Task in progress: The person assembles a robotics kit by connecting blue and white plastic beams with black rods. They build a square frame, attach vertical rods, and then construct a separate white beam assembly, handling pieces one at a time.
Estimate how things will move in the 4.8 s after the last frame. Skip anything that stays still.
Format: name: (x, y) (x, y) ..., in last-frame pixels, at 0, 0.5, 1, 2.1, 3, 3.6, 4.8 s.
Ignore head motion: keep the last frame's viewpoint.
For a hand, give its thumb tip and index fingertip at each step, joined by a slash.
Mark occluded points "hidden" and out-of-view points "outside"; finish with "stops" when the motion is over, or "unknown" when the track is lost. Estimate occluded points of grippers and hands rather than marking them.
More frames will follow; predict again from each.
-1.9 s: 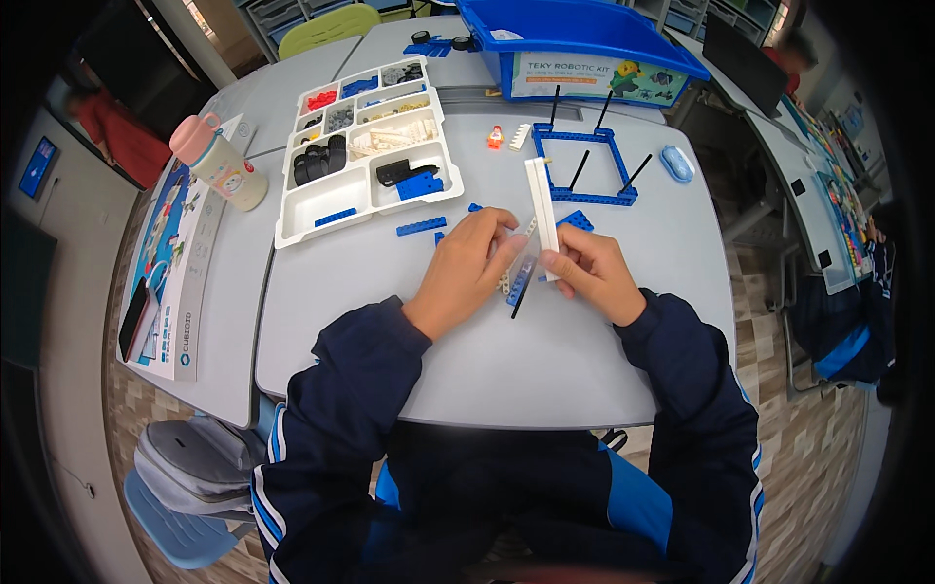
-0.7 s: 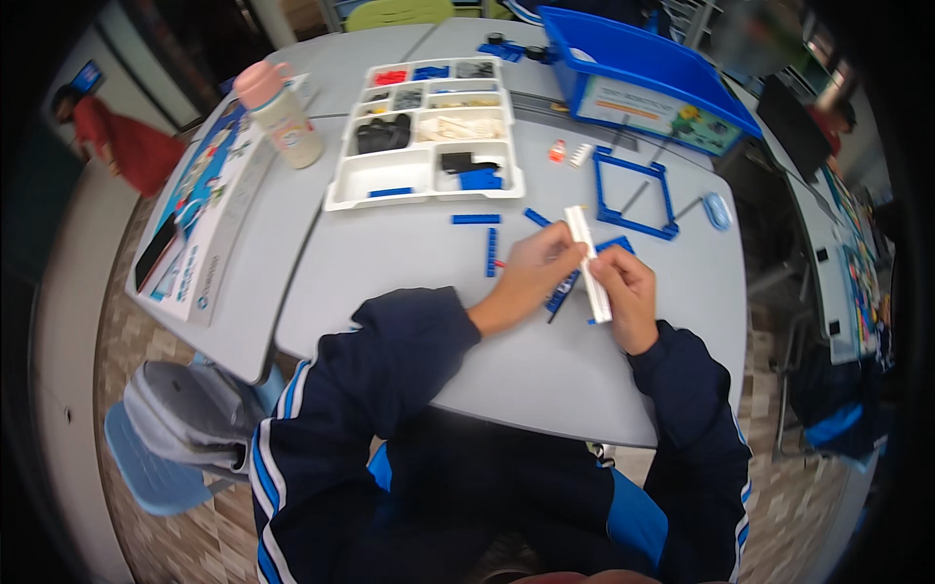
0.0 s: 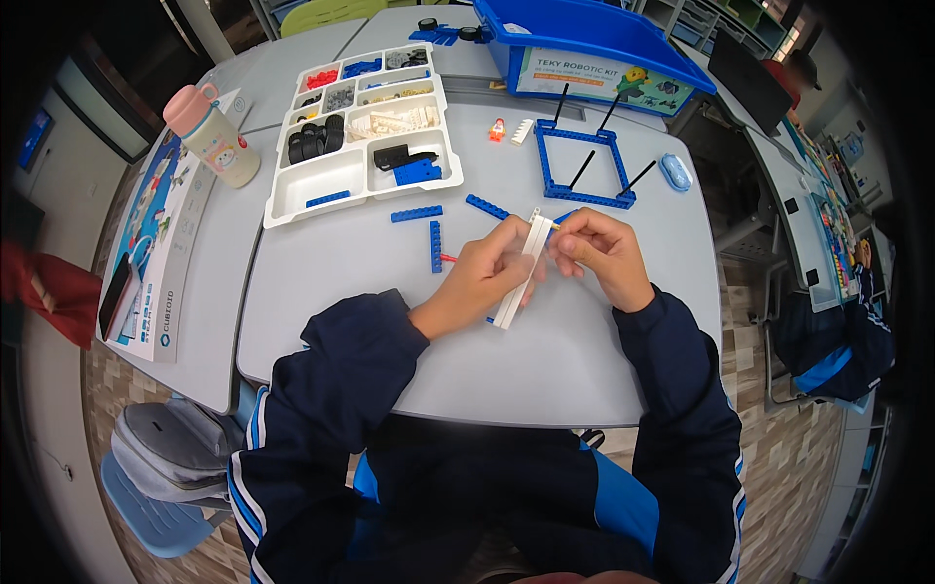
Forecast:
white beam assembly with pins: (523, 272) (521, 272) (523, 274) (521, 279) (499, 285) (439, 378) (572, 410)
left hand: (534, 258)/(541, 256) (542, 252)/(543, 268) (548, 247)/(554, 260) (542, 261)/(530, 307) (522, 253)/(499, 296) (434, 332)/(441, 373) (573, 409)/(576, 402)
right hand: (562, 234)/(555, 240) (560, 245)/(557, 257) (571, 243)/(561, 250) (557, 264)/(550, 268) (537, 267)/(529, 264) (486, 373)/(496, 352) (601, 414)/(604, 412)

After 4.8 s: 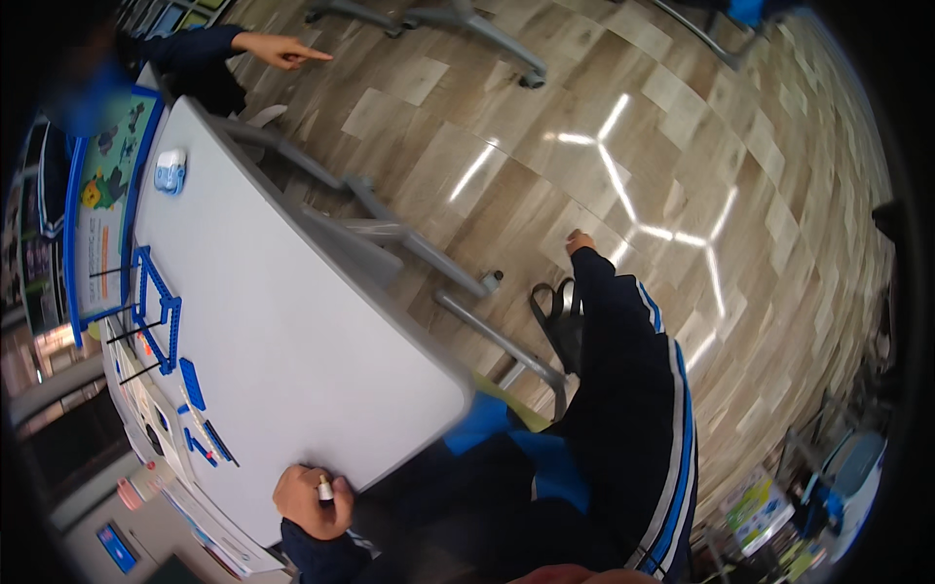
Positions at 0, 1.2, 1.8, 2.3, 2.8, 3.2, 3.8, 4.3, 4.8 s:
white beam assembly with pins: (324, 492) (328, 448) (295, 528) (292, 527) (256, 528) (242, 494) (242, 473) (241, 477) (249, 489)
left hand: (338, 477)/(325, 481) (382, 451)/(342, 442) (304, 530)/(285, 520) (293, 526)/(279, 518) (242, 527)/(236, 511) (221, 496)/(219, 483) (234, 490)/(227, 472) (230, 496)/(232, 491) (234, 510)/(237, 500)
right hand: (565, 245)/(567, 240) (369, 297)/(341, 292) (138, 267)/(141, 269) (121, 271)/(119, 251) (206, 521)/(195, 511) (238, 492)/(229, 477) (251, 478)/(257, 467) (260, 477)/(259, 465) (277, 488)/(269, 477)

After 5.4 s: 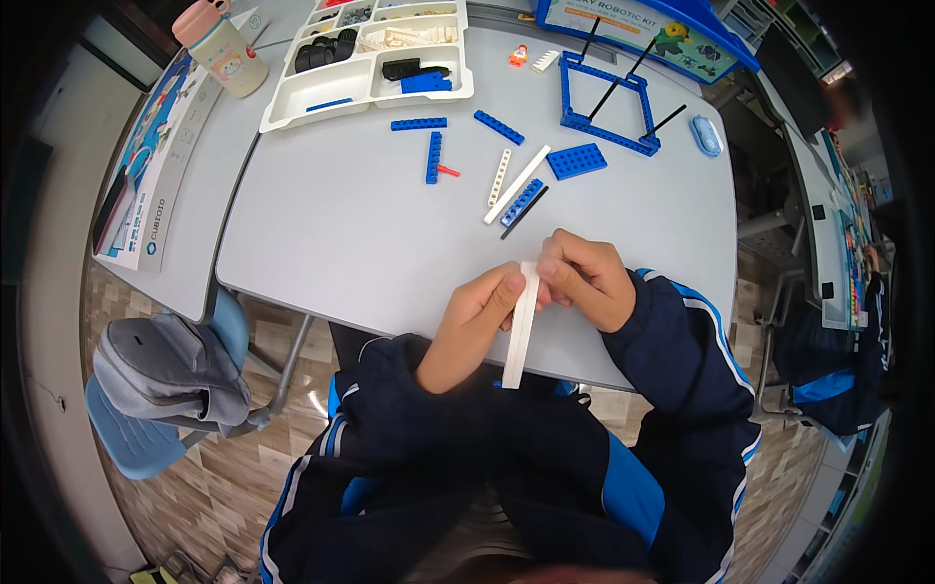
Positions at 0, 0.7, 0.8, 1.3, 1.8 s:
white beam assembly with pins: (520, 324) (513, 327) (517, 317) (477, 325) (522, 309)
left hand: (517, 272)/(545, 298) (519, 282)/(545, 308) (524, 288)/(543, 312) (469, 266)/(497, 308) (524, 289)/(548, 306)
right hand: (546, 265)/(551, 284) (539, 288)/(557, 293) (537, 290)/(554, 294) (557, 299)/(563, 292) (547, 301)/(550, 288)

